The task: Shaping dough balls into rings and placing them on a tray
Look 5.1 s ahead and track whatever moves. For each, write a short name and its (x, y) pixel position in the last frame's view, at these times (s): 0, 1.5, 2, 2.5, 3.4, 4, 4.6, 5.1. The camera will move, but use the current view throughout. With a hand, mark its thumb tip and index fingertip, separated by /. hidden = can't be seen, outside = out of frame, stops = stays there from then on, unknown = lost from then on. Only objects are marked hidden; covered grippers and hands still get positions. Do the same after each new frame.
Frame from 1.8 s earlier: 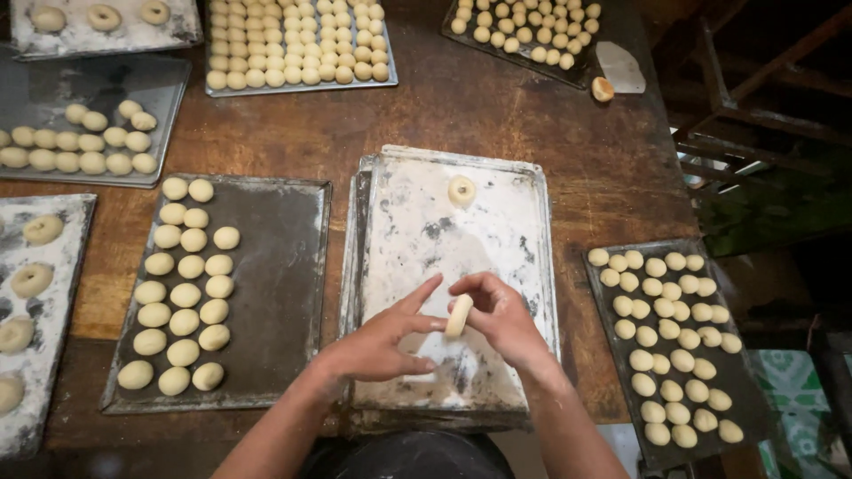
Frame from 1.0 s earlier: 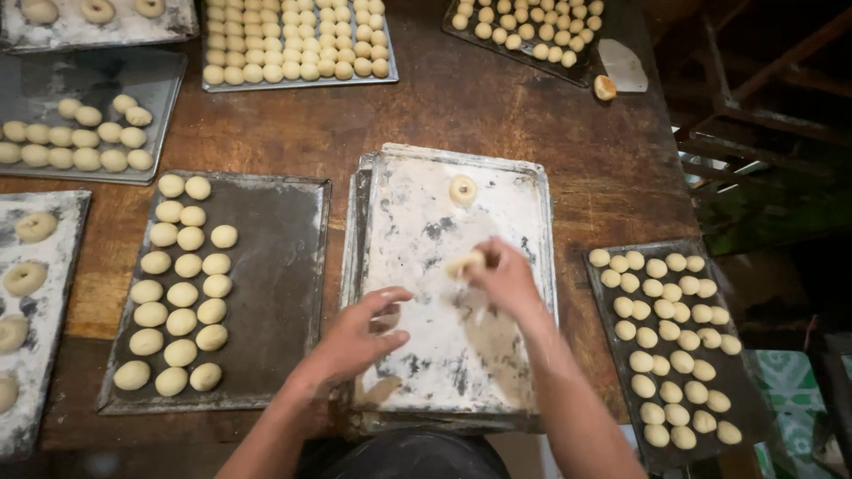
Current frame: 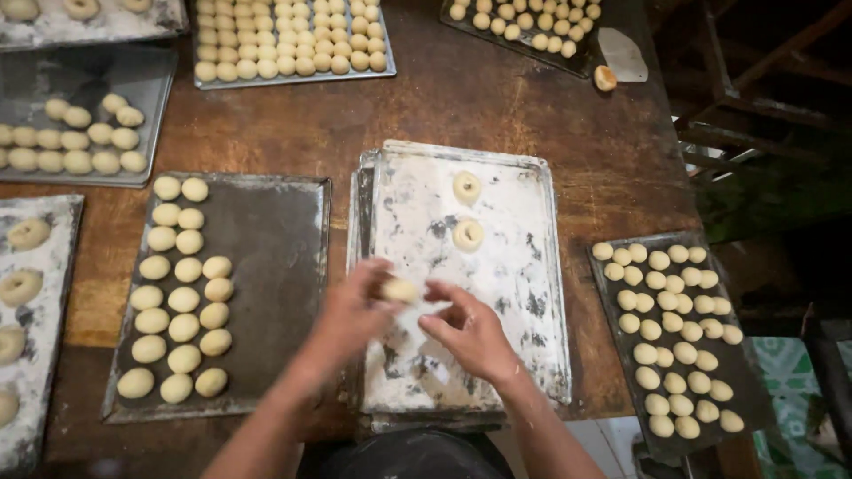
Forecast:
pale dough piece: (398, 289) (465, 349) (469, 352) (473, 295) (480, 290) stops
pale dough piece: (217, 267) (217, 267) (217, 267) (217, 267) (413, 310) (464, 336) (484, 357) (479, 350)
left hand: (394, 302)/(385, 261) (443, 392)/(468, 336) (438, 385)/(471, 342) (334, 307)/(336, 277) (407, 325)/(395, 277) (470, 377)/(468, 324) (468, 407)/(488, 363) (439, 389)/(448, 340)
right hand: (423, 319)/(426, 294) (444, 343)/(447, 310) (446, 355)/(444, 311) (477, 294)/(477, 276) (439, 326)/(442, 289) (462, 340)/(457, 306) (472, 349)/(470, 311) (484, 360)/(477, 344)

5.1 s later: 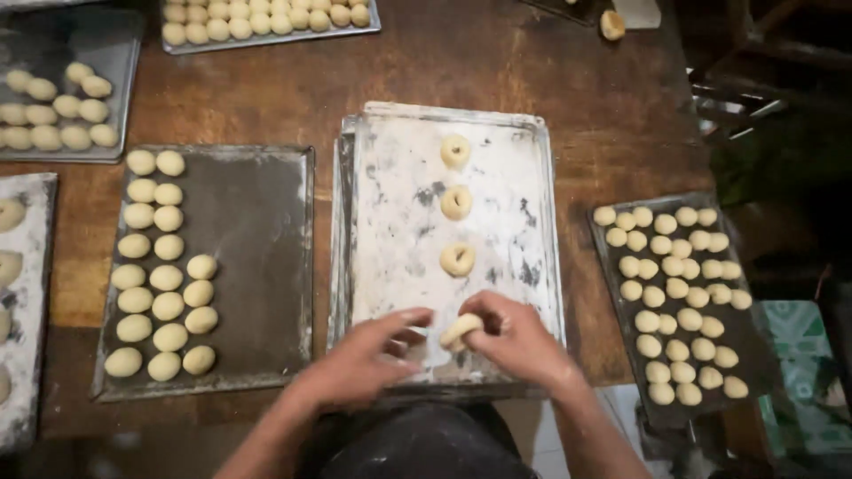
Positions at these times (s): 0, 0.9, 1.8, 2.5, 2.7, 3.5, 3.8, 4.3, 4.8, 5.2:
pale dough piece: (201, 267) (291, 269) (438, 319) (437, 313) (429, 286) (500, 161) stops
pale dough piece: (198, 293) (198, 293) (198, 293) (198, 293) (198, 293) (198, 294) (300, 276) (403, 299) (415, 310) (416, 305)
left hand: (421, 371)/(432, 320) (291, 285)/(285, 267) (434, 363)/(443, 318) (418, 353)/(435, 303) (415, 341)/(414, 283) (199, 304)/(184, 289) (304, 290)/(291, 274) (405, 309)/(412, 281) (412, 357)/(426, 289) (404, 352)/(424, 304)
right hand: (468, 341)/(461, 324) (446, 298)/(442, 273) (438, 315)/(431, 303) (432, 313)/(425, 281) (442, 288)/(437, 270) (492, 203)/(484, 183) (404, 286)/(399, 263) (411, 301)/(414, 296) (412, 306)/(406, 272) (406, 304)/(408, 265)

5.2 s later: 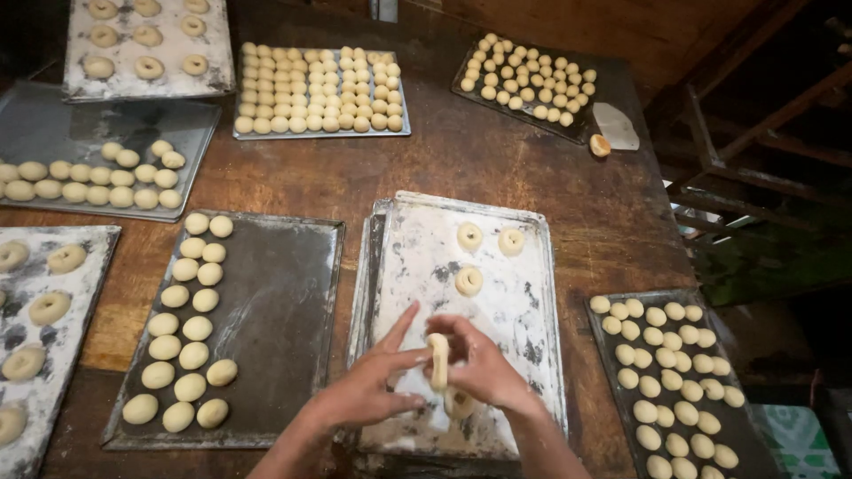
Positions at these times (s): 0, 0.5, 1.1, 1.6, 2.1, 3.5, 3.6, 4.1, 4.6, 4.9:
pale dough piece: (438, 361) (423, 244) (423, 233) stops
pale dough piece: (221, 373) (275, 360) (337, 345) (426, 348) (444, 367) (417, 280) stops
pale dough piece: (212, 414) (212, 414) (212, 414) (212, 414) (212, 414) (221, 408) (253, 388) (417, 365) (452, 372) (445, 368)
left hand: (424, 405)/(443, 361) (273, 353)/(271, 327) (337, 349)/(327, 335) (426, 369)/(437, 347) (421, 416)/(445, 368) (230, 404)/(223, 399) (266, 392)/(254, 385) (414, 378)/(414, 364) (434, 366)/(433, 340) (437, 362)/(432, 326)
right hand: (426, 361)/(429, 326) (436, 247)/(432, 236) (383, 354)/(379, 325) (436, 357)/(430, 340) (441, 362)/(433, 341) (423, 280)/(425, 263) (406, 315)/(403, 294) (417, 369)/(413, 352) (451, 366)/(445, 358) (442, 370)/(440, 347)

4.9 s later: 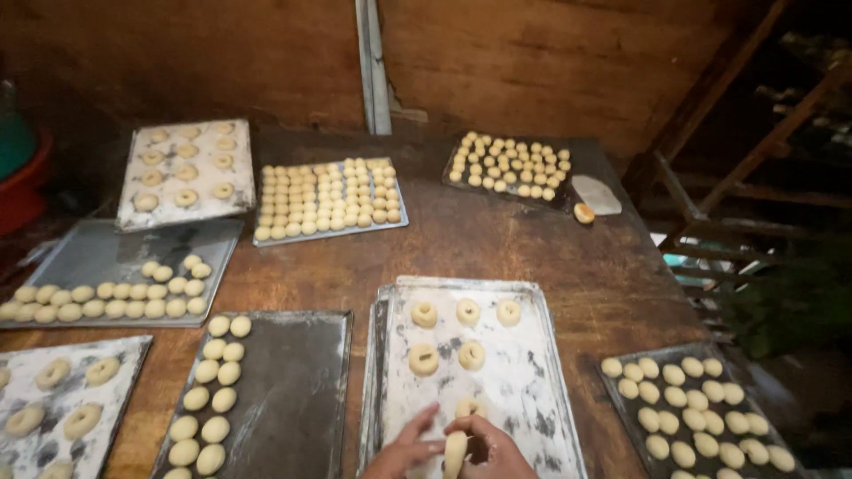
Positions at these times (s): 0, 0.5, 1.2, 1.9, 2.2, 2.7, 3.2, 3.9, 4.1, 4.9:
pale dough piece: (454, 452) (454, 463) (517, 357) stops
pale dough piece: (210, 459) (210, 459) outside outside (422, 439) (448, 432) (456, 452) (447, 443) (434, 417) (429, 409)
pale dough piece: (216, 430) (216, 430) (216, 430) (216, 430) (216, 430) (216, 430) (216, 430) (216, 430) (216, 430) (336, 451)
left hand: (445, 447)/(440, 409) outside/(457, 471) outside outside (420, 459)/(419, 451) (458, 448)/(452, 427) outside/(472, 460) outside/(445, 453) (386, 455)/(388, 423) outside/(305, 476)
right hand: (454, 457)/(451, 432) (446, 467)/(446, 435) (519, 357)/(522, 347) (524, 370)/(523, 350) (437, 454)/(429, 430) (453, 446)/(458, 424) (459, 456)/(458, 435) (456, 441)/(452, 428) (443, 420)/(440, 408) (401, 477)/(396, 448)

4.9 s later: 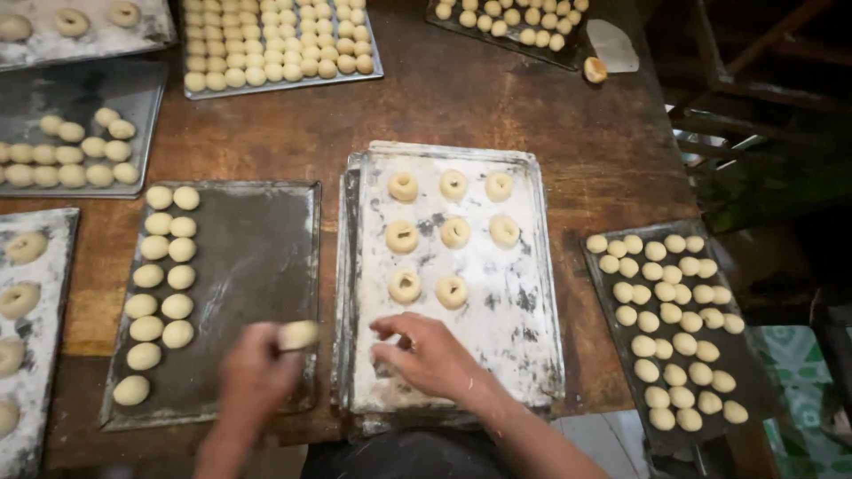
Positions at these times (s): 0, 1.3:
pale dough piece: (298, 335) (473, 340)
left hand: (292, 351)/(280, 343) (431, 393)/(444, 363)
right hand: (377, 350)/(372, 321) (452, 340)/(444, 324)

